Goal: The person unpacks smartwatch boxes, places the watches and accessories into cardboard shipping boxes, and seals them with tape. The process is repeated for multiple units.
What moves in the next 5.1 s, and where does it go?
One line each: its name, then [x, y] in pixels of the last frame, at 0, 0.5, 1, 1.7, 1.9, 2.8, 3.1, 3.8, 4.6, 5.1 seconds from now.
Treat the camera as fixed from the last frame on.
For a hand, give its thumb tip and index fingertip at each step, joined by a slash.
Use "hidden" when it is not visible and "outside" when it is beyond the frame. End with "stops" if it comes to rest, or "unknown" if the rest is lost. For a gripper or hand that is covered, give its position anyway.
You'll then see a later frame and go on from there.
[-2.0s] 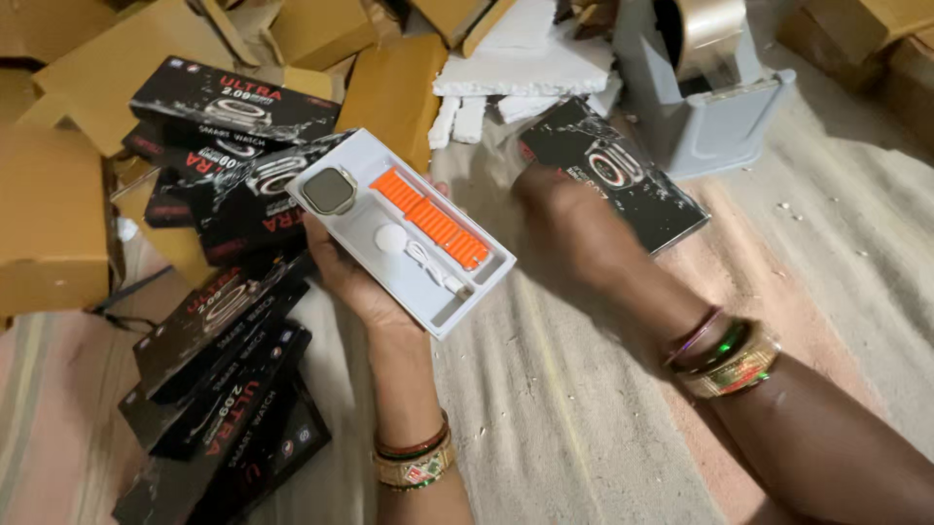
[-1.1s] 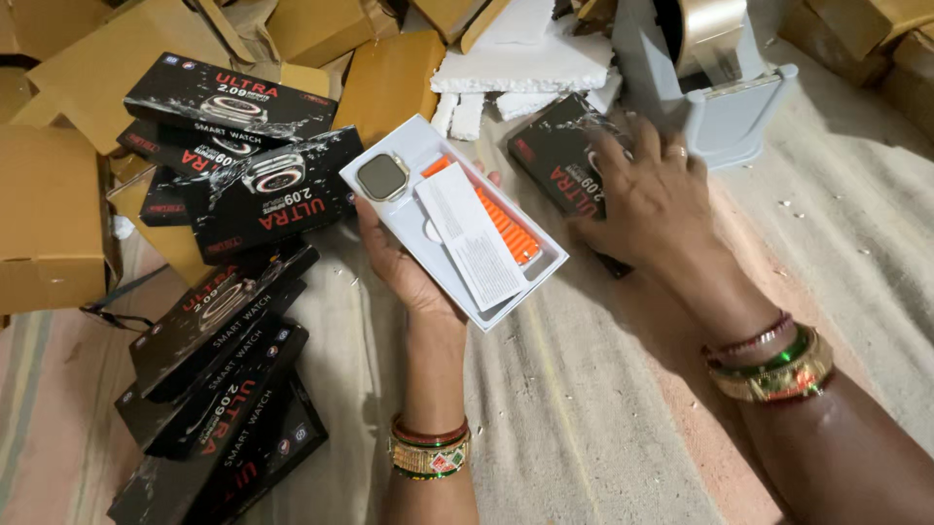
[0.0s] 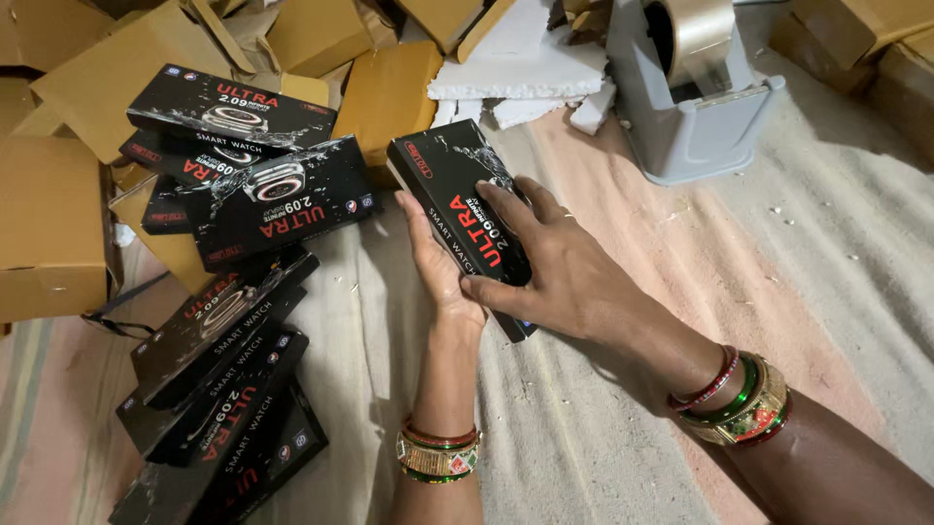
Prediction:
black smartwatch box: [470, 216] [523, 233] [536, 223] [543, 229] [572, 201] [702, 25] [685, 38] [643, 87] [540, 161] hidden
brown cardboard shipping box: [450, 17] [450, 17] [450, 17] outside outside [511, 266] [520, 254] [497, 253] [490, 234] [483, 238]
left hand: [393, 202]/[443, 167] [465, 188]/[489, 186] [494, 181]/[490, 201] outside outside [580, 210]/[561, 197] [609, 229]/[536, 175] [598, 238]/[508, 166] [560, 236]/[488, 134] [562, 251]/[490, 130]
right hand: [472, 293]/[492, 183] [521, 200]/[532, 170] [533, 193]/[539, 178] [534, 187]/[534, 167] [578, 148]/[566, 127] [697, 51]/[738, 40] [681, 62]/[725, 39] [632, 114]/[714, 37] [562, 153]/[556, 152] [580, 201]/[547, 168]

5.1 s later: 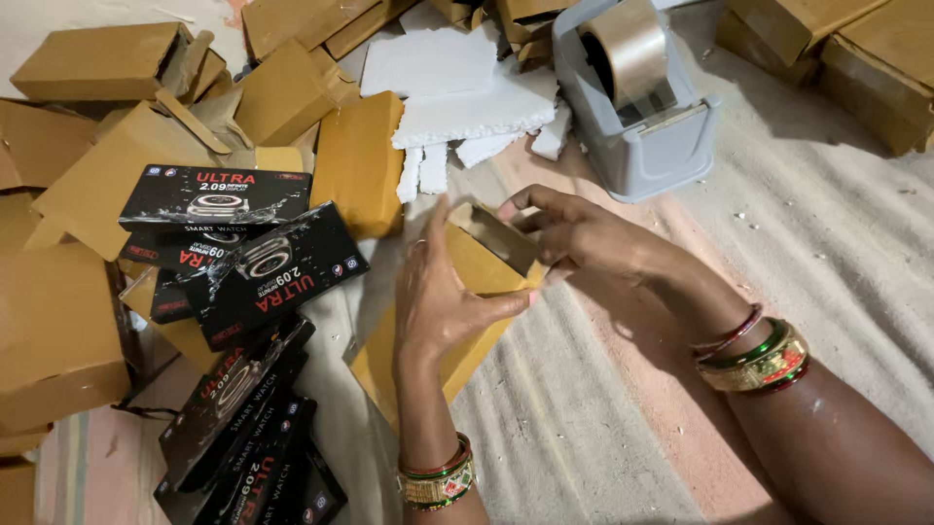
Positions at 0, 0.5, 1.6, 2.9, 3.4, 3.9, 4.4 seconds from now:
brown cardboard shipping box: [442, 314] [441, 324] [434, 332] [490, 250] [493, 251] [506, 248] [506, 248]
left hand: [528, 300]/[445, 195] [536, 310]/[486, 241] [532, 305]/[446, 191] [374, 234]/[401, 224] [395, 228]/[401, 228] [486, 212]/[455, 191] [629, 135]/[660, 50]
right hand: [537, 253]/[504, 223] [514, 258]/[525, 238] [504, 266]/[502, 271] [551, 216]/[557, 169] [568, 181]/[564, 152] [660, 83]/[707, 87] [686, 79]/[693, 77]

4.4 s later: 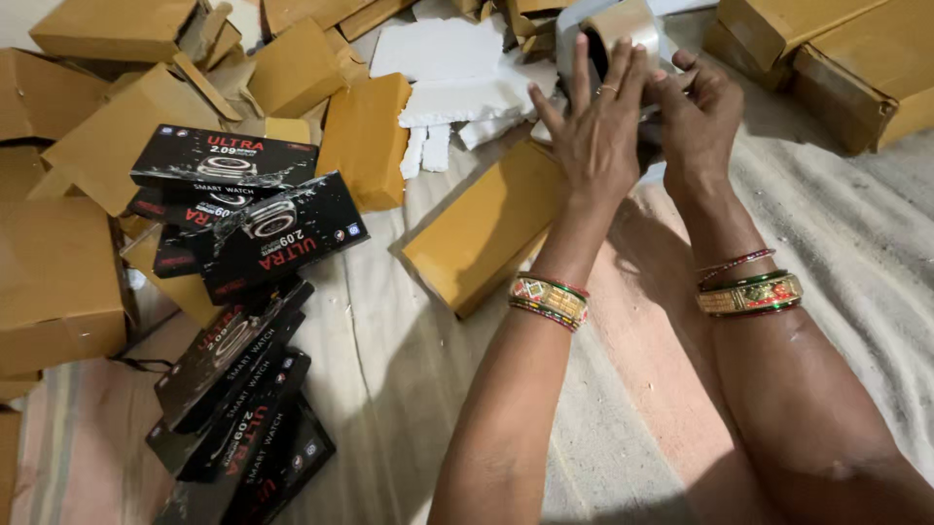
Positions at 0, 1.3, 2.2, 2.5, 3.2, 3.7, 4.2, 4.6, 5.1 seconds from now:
brown cardboard shipping box: [485, 229] [485, 212] [471, 258] [470, 284] [491, 219] [512, 225] [513, 226] [512, 230] [502, 226]
piece of clear tape: hidden [612, 190] [581, 164] [581, 187] [596, 185] [538, 165] [544, 148] [531, 145] [521, 148]
left hand: [607, 129]/[638, 50] [438, 248]/[418, 236] [501, 252]/[455, 188] [537, 272]/[519, 187] [522, 157]/[500, 129] [573, 189]/[531, 140] [536, 140]/[511, 140] [510, 130]/[516, 111] [542, 160]/[514, 141]
right hand: [659, 78]/[666, 76] [642, 168]/[635, 171] [605, 181]/[600, 178] [607, 187]/[601, 183] [615, 170]/[615, 172] [568, 166]/[573, 152] [574, 153]/[675, 95] [544, 170]/[530, 130] [556, 176]/[549, 134]

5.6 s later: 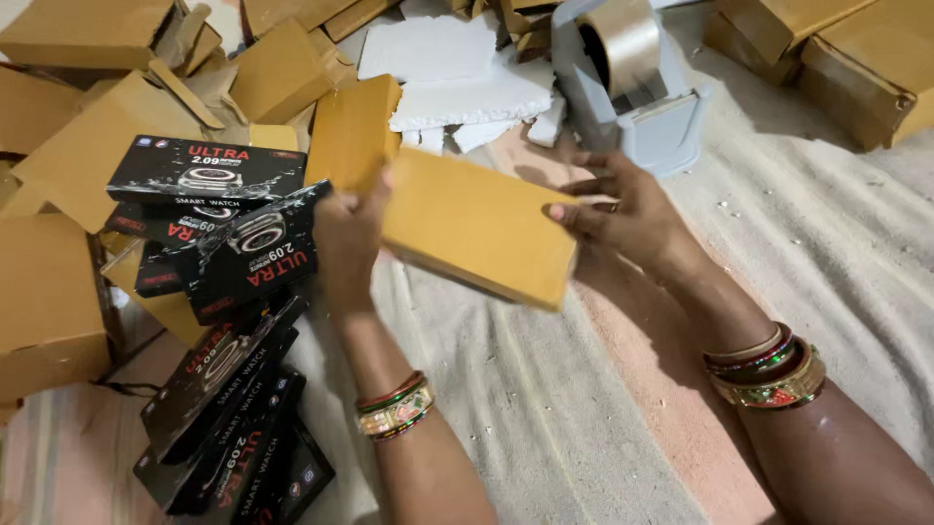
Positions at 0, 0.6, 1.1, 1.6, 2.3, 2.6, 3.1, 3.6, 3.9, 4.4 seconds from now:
brown cardboard shipping box: [479, 227] [495, 245] [494, 213] [490, 220] [490, 221] [485, 208] [546, 156] [786, 11] [772, 6] [764, 20]
black smartwatch box: [255, 248] [255, 248] [255, 248] [255, 248] [255, 248] [255, 248] [255, 248] [255, 248] [255, 248] [233, 243]
left hand: [385, 182]/[373, 216] [425, 239]/[399, 265] [316, 174]/[371, 225] [421, 235]/[404, 259] [422, 228]/[401, 251] [400, 197]/[401, 222] [324, 167]/[361, 183] [372, 196]/[369, 207] [382, 197]/[385, 213] [248, 237]/[179, 250]
right hand: [560, 206]/[572, 165] [558, 223]/[586, 163] [600, 197]/[583, 128] [570, 217]/[565, 163] [560, 215]/[572, 167] [565, 207]/[571, 134] [582, 197]/[586, 162] [580, 209]/[572, 192] [599, 157]/[589, 141] [543, 237]/[528, 228]

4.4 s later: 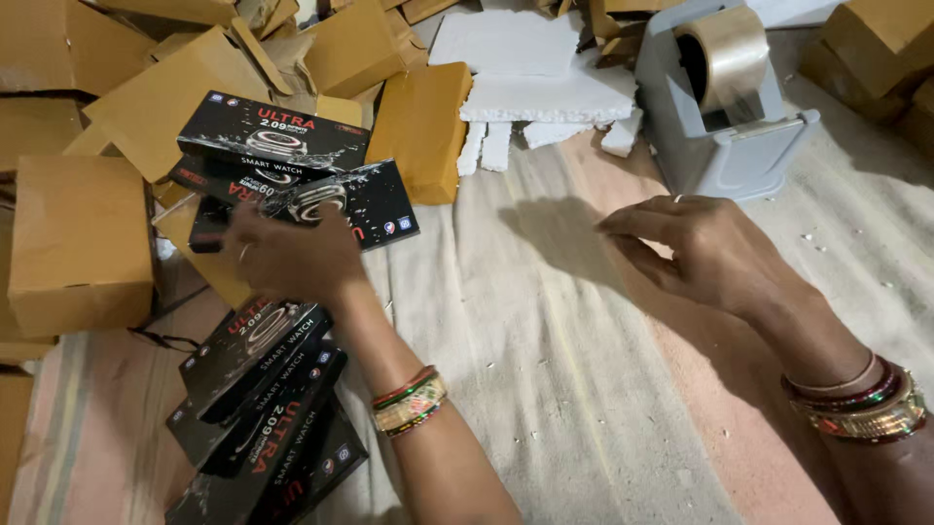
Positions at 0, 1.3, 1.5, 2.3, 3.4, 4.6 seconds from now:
black smartwatch box: [314, 209] [579, 198] [573, 203] [582, 200] [632, 179] [745, 168]
white plastic watch tray: hidden hidden hidden hidden [544, 243] [443, 228]
smartwatch body: hidden hidden hidden hidden [520, 178] [582, 163]
white charging cable: hidden hidden hidden hidden [597, 264] [641, 250]
left hand: [325, 205]/[262, 209] [519, 210]/[542, 199] [534, 222]/[561, 206] [552, 205]/[568, 185] [504, 216]/[538, 196] [407, 244]/[455, 187]
right hand: [625, 239]/[610, 228] [601, 254]/[599, 185] [603, 250]/[587, 199] [600, 252]/[579, 185] [614, 228]/[590, 176] [617, 245]/[609, 239]

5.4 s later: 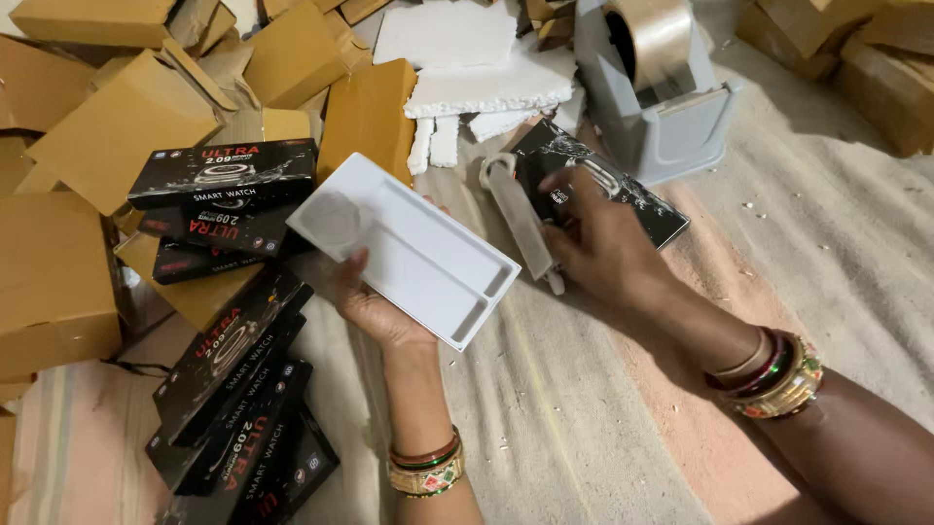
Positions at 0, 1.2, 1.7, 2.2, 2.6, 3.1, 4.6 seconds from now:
white plastic watch tray: [404, 251] [495, 249] [497, 248] [488, 249] [516, 262] [398, 252] [458, 251]
black ribbed watch strap: hidden [521, 231] [529, 251] [521, 252] [558, 309] [449, 249] [501, 245]
black watch strap with buckle: hidden hidden hidden [591, 186] [544, 252] [417, 229] [476, 222]
white paper leaflet: [520, 219] hidden hidden [575, 258] [554, 252] [532, 246] [579, 180]
white charging cable: [555, 280] [555, 280] [555, 280] [555, 280] [555, 280] [555, 280] [530, 237]
left hand: [365, 258]/[378, 196] [444, 225]/[467, 199] [446, 226]/[469, 202] [435, 225]/[474, 190] [461, 223]/[488, 214] [332, 239]/[370, 194] [392, 230]/[428, 194]
right hand: [541, 235]/[538, 207] [529, 258]/[528, 225] [539, 281]/[526, 240] [592, 182]/[597, 165] [540, 257]/[532, 201] [548, 287]/[542, 233] [546, 253]/[538, 241]

